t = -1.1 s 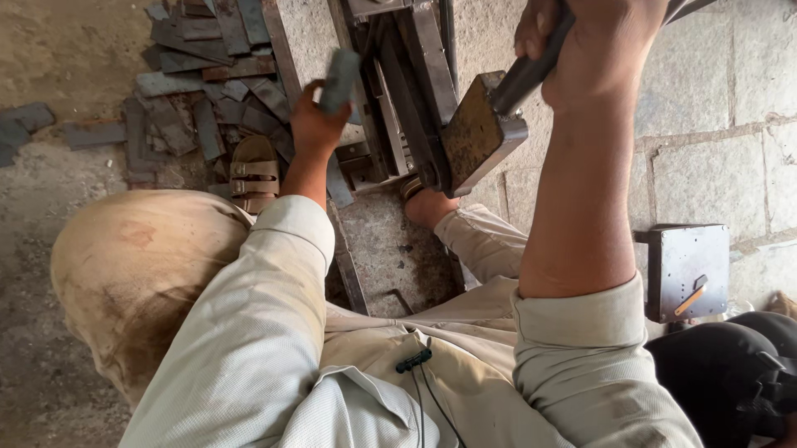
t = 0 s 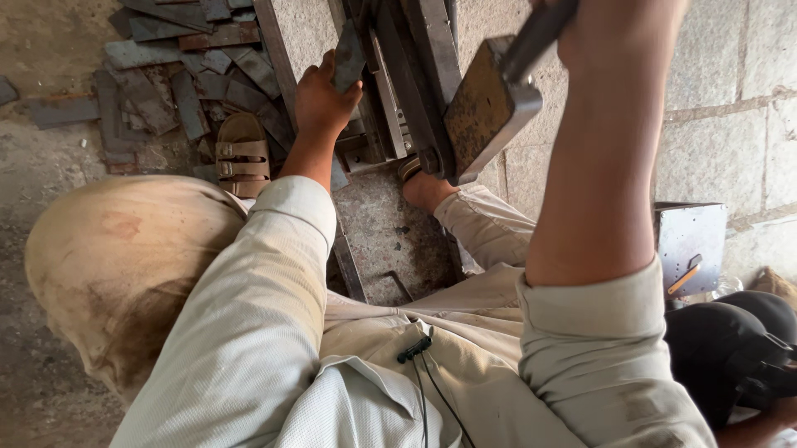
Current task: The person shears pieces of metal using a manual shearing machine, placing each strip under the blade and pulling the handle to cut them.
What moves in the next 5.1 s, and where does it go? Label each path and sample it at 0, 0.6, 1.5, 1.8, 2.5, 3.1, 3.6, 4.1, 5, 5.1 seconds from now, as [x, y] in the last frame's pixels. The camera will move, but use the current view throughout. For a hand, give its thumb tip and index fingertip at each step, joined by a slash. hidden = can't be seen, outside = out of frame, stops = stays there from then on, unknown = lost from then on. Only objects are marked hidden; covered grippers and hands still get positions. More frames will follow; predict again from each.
shearing machine lever handle: hidden [580, 113] [537, 15] [525, 7] [527, 18] [526, 14] [524, 17] [535, 35] [556, 72] [550, 69]
grey-green metal strip: [350, 56] [296, 46] hidden hidden hidden hidden hidden hidden hidden hidden
blue-grey metal strip: [337, 172] [337, 172] [321, 148] [312, 133] [335, 141] [347, 57] [349, 49] [351, 46] [331, 96] [333, 93]
left hand: [356, 88]/[330, 49] [301, 62]/[274, 44] [331, 130]/[287, 128] [332, 132]/[291, 123] [339, 154]/[323, 121] [362, 89]/[329, 41] [358, 82]/[331, 29] [360, 80]/[338, 32] [324, 79]/[328, 83] [325, 76]/[330, 81]

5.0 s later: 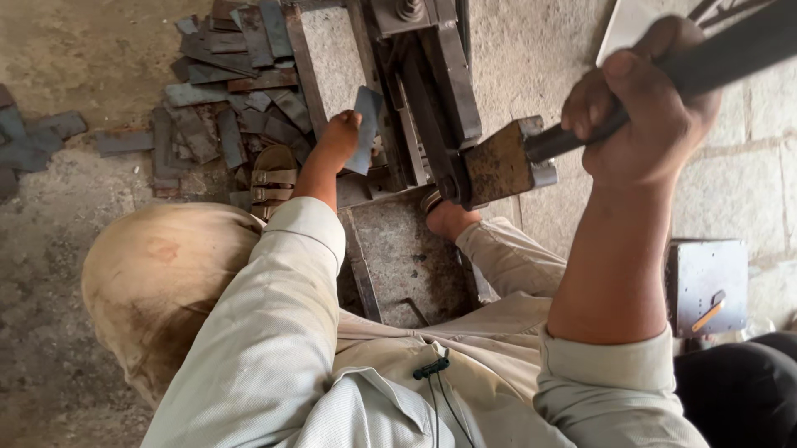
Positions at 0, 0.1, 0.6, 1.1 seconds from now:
shearing machine lever handle: [589, 127] [584, 124] [569, 103] [568, 95]
blue-grey metal strip: [364, 129] [366, 127] [376, 114] [380, 109]
left hand: [356, 113]/[359, 116] [357, 110]/[360, 115] [369, 99]/[368, 109] [370, 95]/[370, 103]
right hand: [626, 66]/[638, 95] [623, 52]/[635, 82] [617, 15]/[605, 49] outside/[606, 48]

